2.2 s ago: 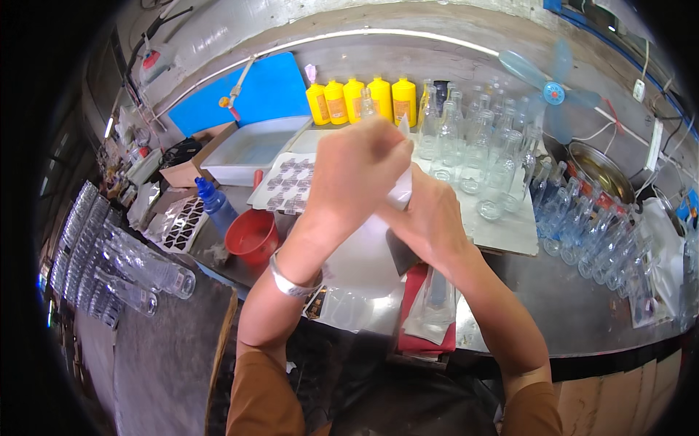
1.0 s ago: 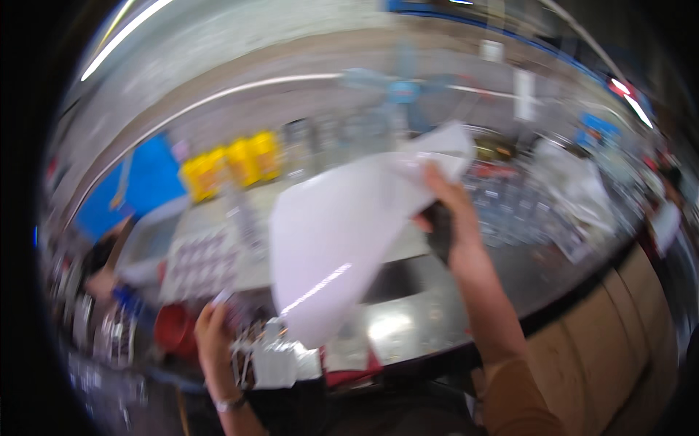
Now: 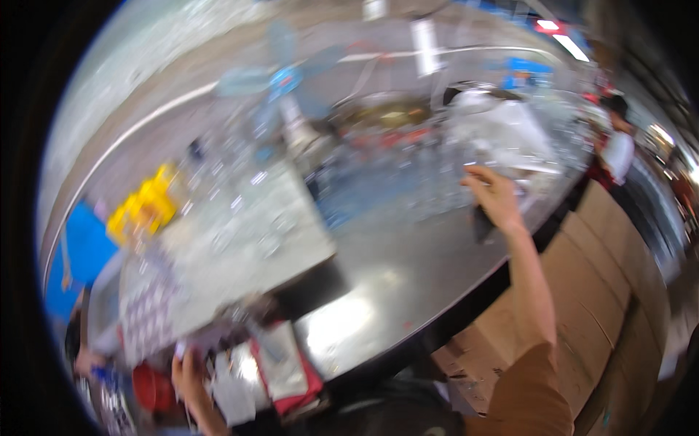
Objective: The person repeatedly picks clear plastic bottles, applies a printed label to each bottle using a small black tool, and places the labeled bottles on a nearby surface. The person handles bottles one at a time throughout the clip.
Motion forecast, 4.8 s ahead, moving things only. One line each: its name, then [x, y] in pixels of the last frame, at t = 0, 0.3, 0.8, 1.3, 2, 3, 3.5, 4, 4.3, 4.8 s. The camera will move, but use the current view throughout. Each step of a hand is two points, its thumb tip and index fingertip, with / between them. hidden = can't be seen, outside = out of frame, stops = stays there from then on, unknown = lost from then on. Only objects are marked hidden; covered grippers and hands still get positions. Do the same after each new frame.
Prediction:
small black scraper: [481, 222] [369, 336] [323, 369] [315, 376] [323, 375] [327, 358] [329, 350] [284, 362] [253, 368] [246, 314]
barcode label: [180, 350] [197, 319] [268, 350] [271, 348] [273, 352] [269, 351] [271, 350] [274, 349] stops
left hand: [189, 350]/[189, 346] [198, 326]/[196, 320] [274, 380]/[269, 368] [278, 363]/[256, 335] [270, 363]/[255, 341] [270, 363]/[254, 339] [272, 362]/[254, 340] [293, 380]/[248, 347] [298, 380]/[243, 356] [296, 384]/[237, 360]
right hand: [467, 179]/[466, 170] [339, 309]/[329, 298] [297, 344]/[291, 335] [280, 353]/[283, 341] [282, 355]/[281, 334] [285, 358]/[267, 340] [303, 312]/[302, 312] [265, 342]/[251, 337] [270, 377]/[255, 374] [252, 315]/[243, 309]

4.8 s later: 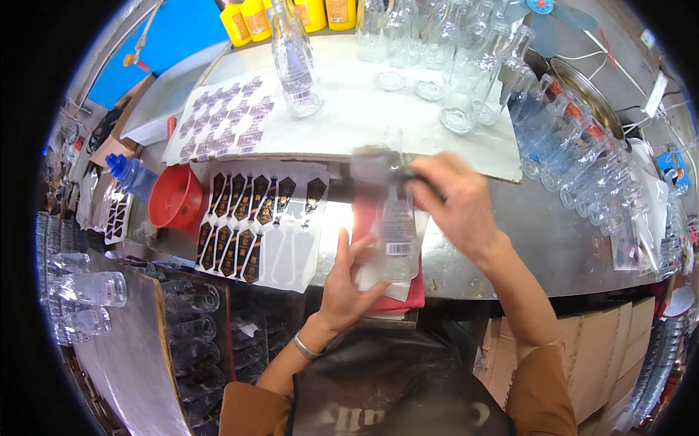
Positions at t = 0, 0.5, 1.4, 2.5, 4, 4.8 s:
small black scraper: [413, 181] [393, 288] [375, 286] [412, 268] [464, 268] [459, 271]
clear bottle: [398, 218] [376, 225] [386, 216] [87, 329] stops
barcode label: [398, 233] [378, 237] [394, 235] [99, 323] hidden hidden
left hand: [385, 283]/[339, 223] [370, 284]/[338, 227] [376, 147]/[358, 114] unknown
right hand: [418, 187]/[416, 174] [414, 301]/[409, 286] [395, 296]/[392, 289] [422, 263]/[417, 248] [473, 252]/[467, 239] [468, 256]/[463, 242]

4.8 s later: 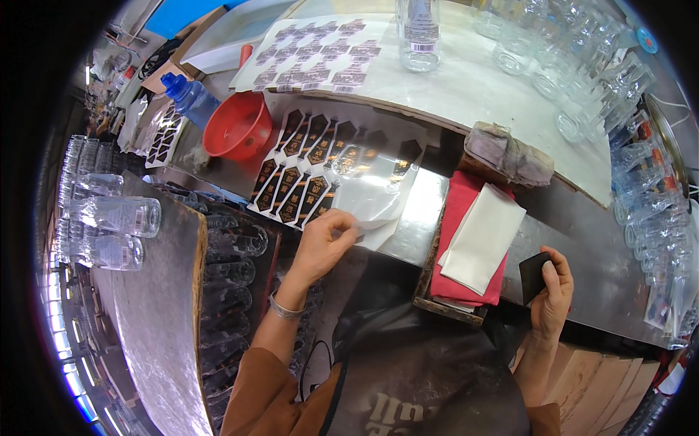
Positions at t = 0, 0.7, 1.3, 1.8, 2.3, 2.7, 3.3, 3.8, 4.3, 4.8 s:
small black scraper: [533, 277] [635, 272] [615, 117] hidden hidden hidden [492, 299] [513, 303] [522, 306] [527, 306]
clear bottle: [590, 105] [590, 105] [599, 104] [512, 208] [483, 216] [484, 211] [486, 207] stops
black tie-shaped label: [320, 212] [320, 212] [320, 212] [320, 212] [320, 212] [320, 212] [320, 212] [320, 212] [319, 217] [478, 175]
left hand: [355, 231]/[355, 230] [376, 215]/[377, 206] [467, 218]/[473, 206] [514, 239]/[508, 170] [480, 230]/[466, 183] [468, 250]/[469, 198] [476, 254]/[474, 198] [384, 239]/[369, 208] [315, 240]/[314, 226] [459, 189]/[463, 186]
right hand: [546, 265]/[544, 249] [658, 235]/[644, 228] [614, 66]/[616, 58] [577, 121]/[569, 101] [492, 257]/[498, 229] [493, 260]/[501, 231] [491, 256]/[489, 232] [522, 261]/[518, 238] [532, 263]/[524, 251] [534, 262]/[527, 250]

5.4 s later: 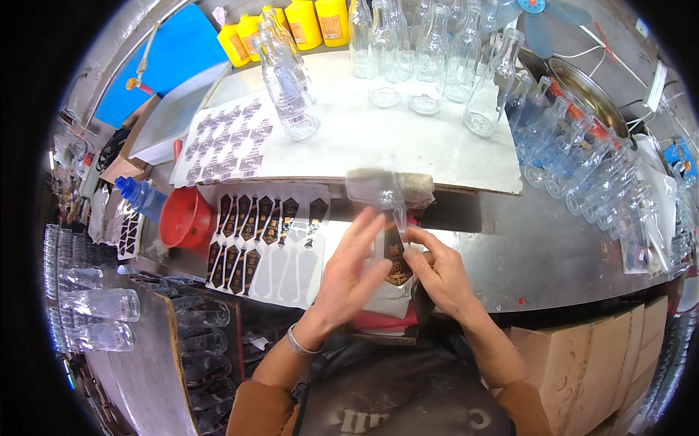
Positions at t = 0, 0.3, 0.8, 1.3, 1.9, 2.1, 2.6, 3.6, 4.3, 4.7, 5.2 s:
small black scraper: [424, 302] [420, 307] [425, 303] [424, 311] [422, 312] [426, 310] [423, 311] [408, 188] [428, 238] [422, 258] [427, 252]
left hand: [385, 262]/[383, 219] [384, 250]/[387, 207] [378, 253]/[365, 204] [381, 272]/[370, 230] [380, 273]/[370, 229] [376, 267]/[363, 221] [386, 249]/[384, 208] [388, 252]/[364, 196] [371, 201]/[379, 212] [378, 202]/[388, 212] [377, 195]/[389, 214]
right hand: [405, 253]/[408, 231] [395, 266]/[408, 234] [404, 264]/[410, 238] [403, 271]/[409, 239] [401, 273]/[409, 241] [407, 268]/[407, 243] [400, 272]/[406, 243] [412, 187]/[400, 169] [426, 211]/[418, 212] [394, 205]/[399, 227] [411, 204]/[406, 221]

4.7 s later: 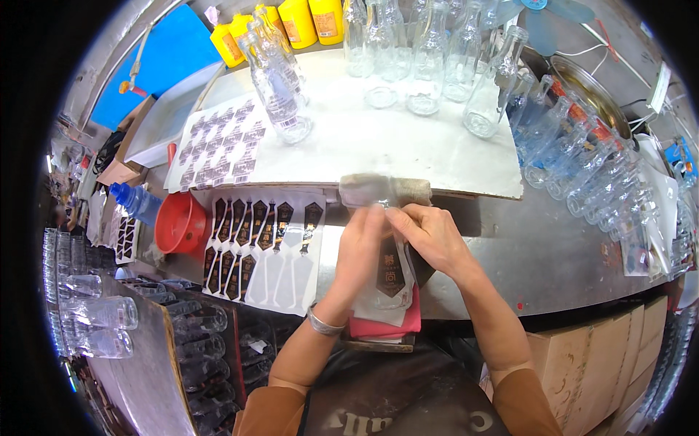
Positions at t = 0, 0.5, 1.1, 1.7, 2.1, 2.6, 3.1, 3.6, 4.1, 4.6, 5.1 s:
small black scraper: [421, 264] [425, 258] [408, 285] [389, 314] [386, 273] [381, 215] [381, 246] [444, 305] [456, 313] [469, 321] [454, 318]
black tie-shaped label: [390, 267] [391, 265] [391, 270] [392, 266] [387, 266] [392, 269] [390, 273] [393, 261] [396, 251] [396, 251] hidden
barcode label: [244, 168] [244, 168] [244, 168] [244, 168] [244, 168] [244, 168] [244, 168] [244, 168] [244, 168] [256, 193] [396, 264]
left hand: [375, 206]/[385, 215] [374, 199]/[386, 217] [343, 216]/[361, 217] [342, 276]/[329, 230] [383, 310]/[349, 245] [392, 309]/[348, 246] [391, 311]/[344, 249] [400, 312]/[353, 240] [313, 231]/[276, 194] [257, 188]/[260, 187] [394, 292]/[396, 278]
right hand: [391, 210]/[397, 231] [409, 208]/[404, 225] [385, 238]/[372, 230] [398, 304]/[393, 296] [421, 329]/[416, 321] [389, 239]/[389, 231] [402, 253]/[399, 243] [438, 268]/[419, 283] [428, 296]/[431, 279] [469, 273]/[467, 302] [396, 304]/[408, 265]

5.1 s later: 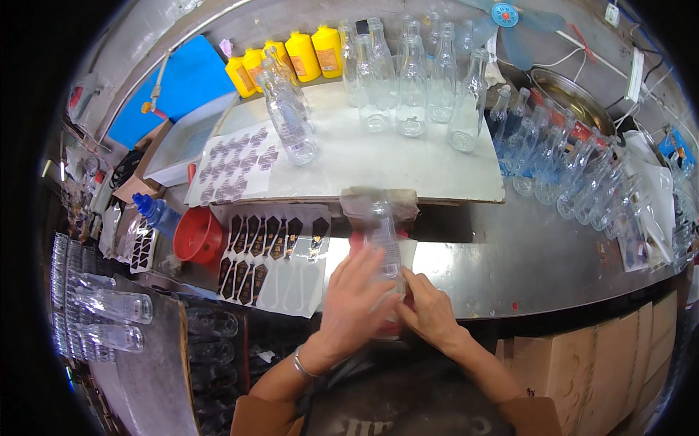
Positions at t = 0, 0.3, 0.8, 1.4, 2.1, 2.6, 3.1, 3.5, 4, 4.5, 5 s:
small black scraper: [447, 315] [439, 314] [425, 311] [416, 304] [420, 307] [416, 311] [416, 312] [425, 304] [435, 296] [432, 265] [382, 239]
left hand: [388, 290]/[389, 276] [381, 275]/[383, 241] [376, 267]/[364, 231] [385, 275]/[367, 236] [377, 273]/[380, 236] [378, 274]/[382, 238] [372, 273]/[377, 236] [377, 275]/[377, 236] [379, 275]/[360, 225] [386, 278]/[362, 225] [390, 279]/[362, 226]
right hand: [393, 306]/[402, 269] [392, 308]/[402, 272] [410, 265]/[408, 250] [390, 259]/[401, 245] [396, 266]/[398, 247] [390, 272]/[396, 249] [400, 272]/[402, 243] [392, 281]/[394, 252] [436, 252]/[431, 246] [439, 257]/[436, 242] [394, 228]/[383, 207]

